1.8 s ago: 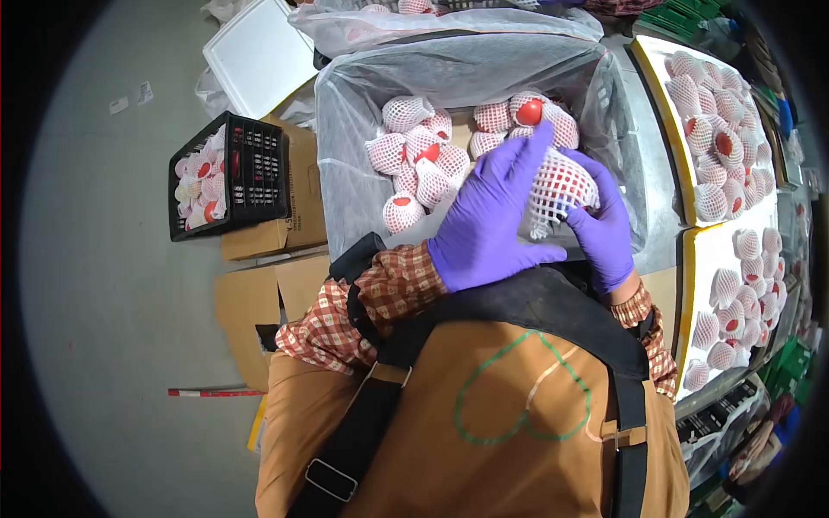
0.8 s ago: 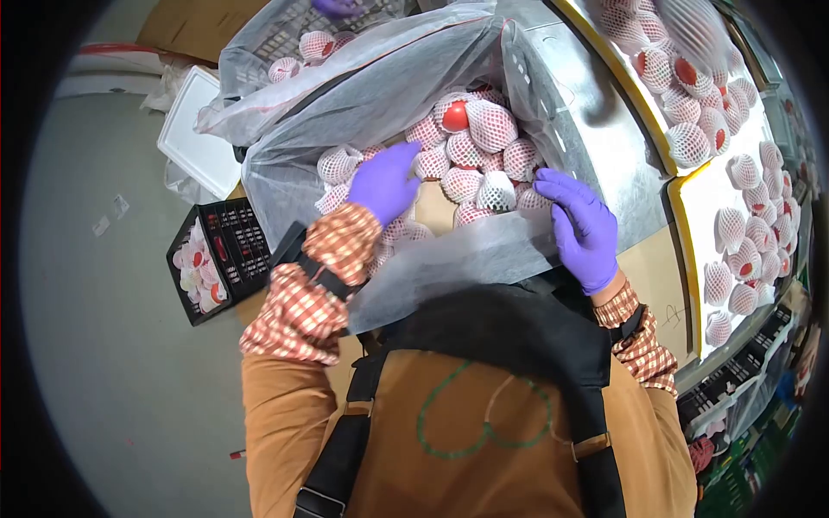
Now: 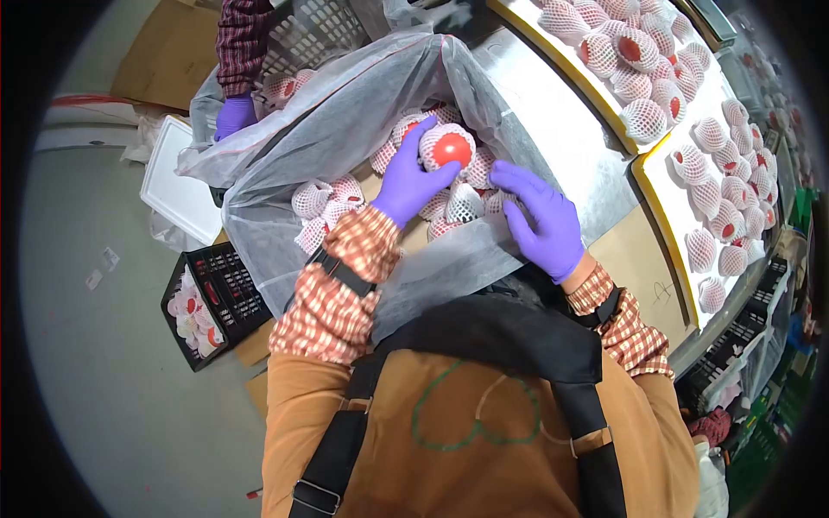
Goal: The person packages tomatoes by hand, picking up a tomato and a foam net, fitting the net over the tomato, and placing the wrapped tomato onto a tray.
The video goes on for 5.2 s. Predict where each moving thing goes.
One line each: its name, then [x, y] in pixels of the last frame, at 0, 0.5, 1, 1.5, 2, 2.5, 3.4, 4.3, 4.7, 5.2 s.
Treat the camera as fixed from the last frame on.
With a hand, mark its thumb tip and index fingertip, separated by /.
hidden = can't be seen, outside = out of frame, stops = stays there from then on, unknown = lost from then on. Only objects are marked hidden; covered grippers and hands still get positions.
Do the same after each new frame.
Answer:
red tomato: [449, 150] [398, 233] [357, 253] [380, 288] [359, 277] [436, 247] [501, 214] [670, 38] hidden hidden
white foam net: [446, 145] [389, 211] [433, 227] [457, 236] [475, 208] [418, 214] [480, 217] [670, 38] hidden hidden
red tomato: [412, 129] [412, 129] [412, 129] [412, 129] [412, 129] [412, 129] [412, 129] [412, 129] [417, 133] [426, 176]
white foam net: [409, 127] [409, 127] [409, 127] [409, 127] [409, 127] [409, 127] [409, 127] [409, 127] [418, 127] [425, 169]
left hand: [459, 169]/[435, 121] [436, 261]/[353, 191] [331, 278]/[350, 219] [322, 289]/[376, 240] [352, 299]/[346, 231] [419, 284]/[352, 202] [444, 278]/[444, 220] [414, 155]/[387, 128] [437, 141]/[393, 127] [445, 197]/[400, 152]
right hand: [509, 205]/[496, 181] [415, 219]/[402, 180] [460, 219]/[446, 205] [500, 213]/[449, 186] [521, 228]/[490, 168] [457, 261]/[431, 207] [487, 248]/[505, 163] [660, 46]/[673, 46] [590, 121]/[573, 86] [450, 200]/[460, 142]

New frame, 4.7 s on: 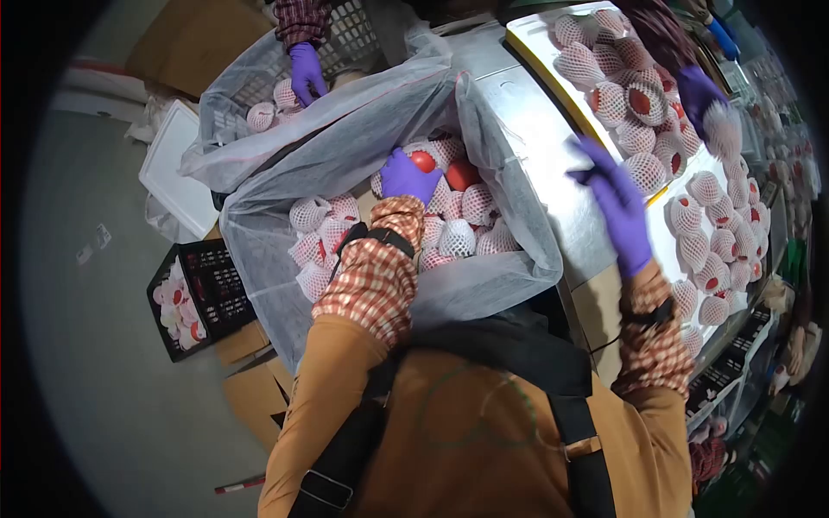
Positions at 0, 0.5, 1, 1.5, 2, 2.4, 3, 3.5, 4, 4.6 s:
red tomato: [421, 162] [427, 215] [349, 289] [354, 277] [350, 303] [412, 298] [440, 342] [384, 291] [319, 286] hidden
white foam net: [422, 155] [427, 208] [416, 258] [425, 284] [444, 253] [430, 273] [410, 310] [377, 291] [318, 282] hidden
left hand: [439, 172]/[398, 152] [443, 238]/[404, 186] [317, 307]/[348, 242] [295, 272]/[362, 245] [378, 328]/[341, 265] [419, 314]/[404, 263] [413, 315]/[425, 272] [403, 324]/[354, 256] [333, 321]/[342, 298] [455, 255]/[473, 229]
right hand: [591, 180]/[581, 144] [447, 243]/[464, 185] [431, 246]/[418, 223] [475, 278]/[436, 239] [462, 280]/[455, 232] [413, 313]/[408, 254] [463, 382]/[427, 290] [395, 297]/[386, 240] [485, 254]/[472, 230] [507, 252]/[488, 233]

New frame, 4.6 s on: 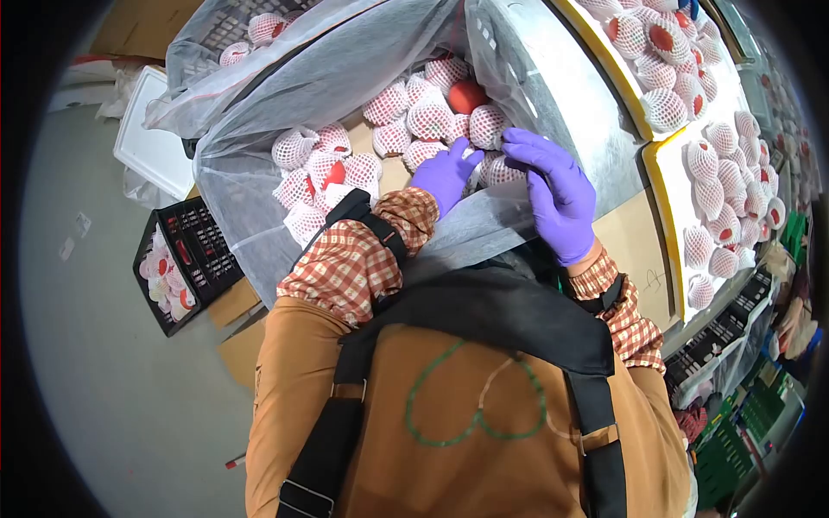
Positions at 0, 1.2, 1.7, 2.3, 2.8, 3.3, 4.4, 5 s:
large red tomato: [466, 168] [438, 192] [416, 214] [393, 240] [355, 263] [368, 278] [501, 232] [547, 237]
white foam net: [466, 168] [439, 189] [387, 242] [401, 206] [457, 195] [526, 202] [551, 177] [579, 183]
left hand: [461, 183]/[481, 154] [452, 207]/[456, 188] [421, 239]/[394, 133] [435, 234]/[376, 138] [316, 230]/[367, 156] [313, 224]/[376, 149] [488, 236]/[429, 134] [466, 214]/[401, 95]
right hand: [536, 174]/[515, 149] [529, 172]/[507, 151] [456, 188]/[432, 156] [446, 204]/[445, 131] [503, 174]/[471, 146] [555, 175]/[519, 115] [501, 194]/[495, 148] [532, 218]/[507, 132]

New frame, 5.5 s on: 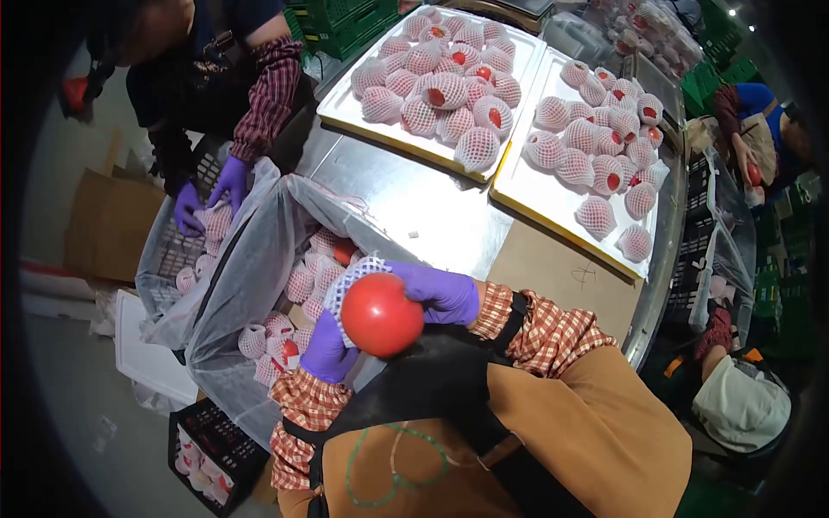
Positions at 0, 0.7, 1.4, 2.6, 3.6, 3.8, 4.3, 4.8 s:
large red tomato: [382, 313] [378, 241] [405, 151] [468, 61] hidden hidden hidden hidden
white foam net: [350, 285] [351, 234] [395, 136] [464, 57] hidden hidden hidden hidden
tomato in white foam net: hidden hidden [318, 247] [326, 333] [292, 351] [291, 358] [325, 347] [358, 345]
left hand: [351, 305]/[361, 281] [369, 259]/[327, 223] [391, 150]/[375, 124] [329, 313]/[296, 308] [317, 360]/[286, 336] [301, 379]/[270, 344] [332, 357]/[314, 327] [359, 310]/[332, 308]
right hand: [405, 290]/[357, 278] [376, 253]/[376, 198] [418, 182]/[428, 103] [475, 52]/[494, 32] [299, 341]/[288, 324] [297, 330]/[287, 320] [354, 292]/[341, 283] [367, 285]/[354, 282]

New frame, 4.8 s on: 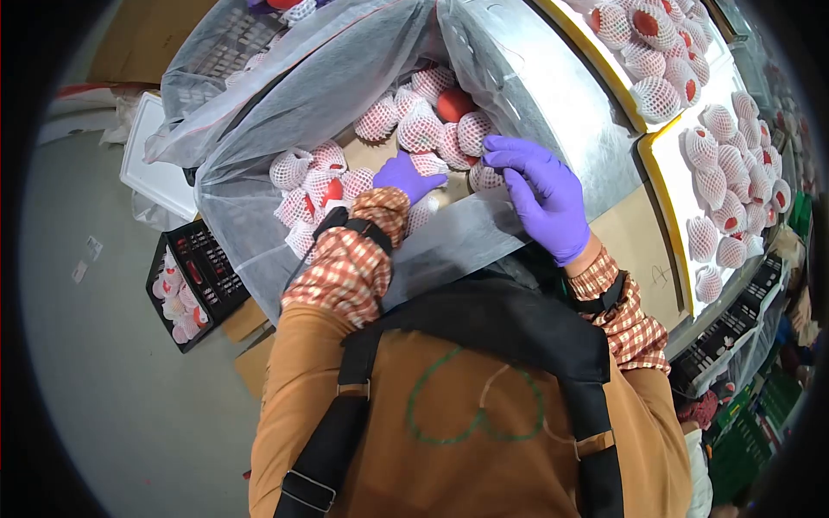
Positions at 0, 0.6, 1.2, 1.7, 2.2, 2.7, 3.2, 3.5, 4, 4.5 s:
red tomato: [426, 167] [408, 184] [392, 207] [353, 208] [391, 213] [385, 199] [410, 201] [424, 226] [432, 235] [420, 230]
white foam net: [426, 166] [406, 180] [385, 200] [444, 208] [474, 201] [478, 160] [432, 184] [426, 185] [420, 202] [425, 223]
left hand: [439, 178]/[403, 162] [421, 207]/[390, 143] [422, 215]/[351, 148] [284, 197]/[373, 149] [356, 194]/[398, 169] [336, 184]/[398, 172] [361, 185]/[435, 183] [372, 206]/[433, 194] [395, 219]/[402, 181] [430, 236]/[425, 182]
right hand: [511, 173]/[497, 160] [413, 224]/[427, 146] [420, 173]/[403, 140] [519, 171]/[471, 158] [514, 214]/[499, 161] [508, 179]/[504, 134] [449, 233]/[443, 163] [434, 258]/[433, 166] [449, 256]/[427, 179] [461, 213]/[459, 183]

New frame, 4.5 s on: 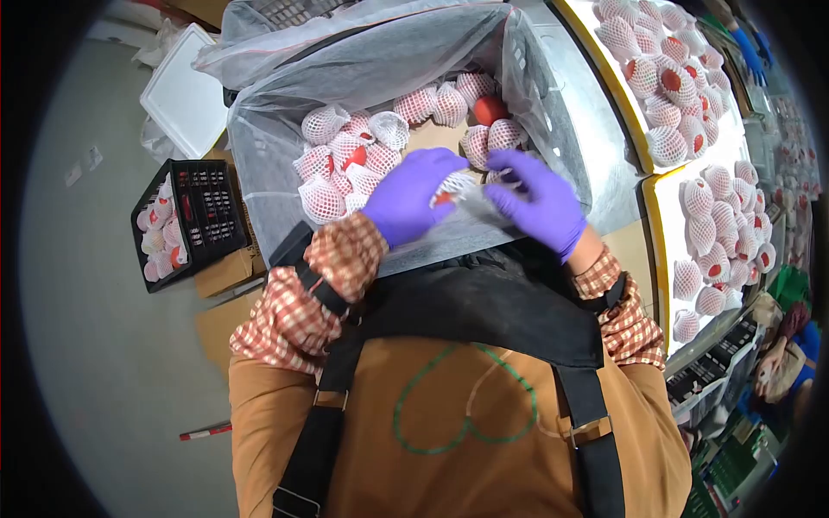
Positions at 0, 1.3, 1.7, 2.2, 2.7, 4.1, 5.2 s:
red tomato: [452, 193] [457, 153] hidden hidden hidden hidden hidden
white foam net: [459, 188] [454, 154] hidden hidden hidden hidden hidden
tomato in white foam net: [416, 105] [431, 114] [428, 156] [426, 165] [425, 123] hidden hidden
tomato in white foam net: hidden hidden hidden hidden hidden [455, 135] [430, 145]
left hand: [454, 208]/[463, 157] [435, 106]/[427, 109] [451, 198]/[409, 125] [450, 201]/[411, 114] [428, 144]/[429, 94] [459, 148]/[453, 116] [435, 175]/[422, 115]
right hand: [493, 186]/[495, 163] [517, 165]/[522, 128] [467, 144]/[460, 116] [458, 171]/[457, 125] [531, 179]/[519, 148] [480, 147]/[486, 120] [460, 134]/[452, 112]

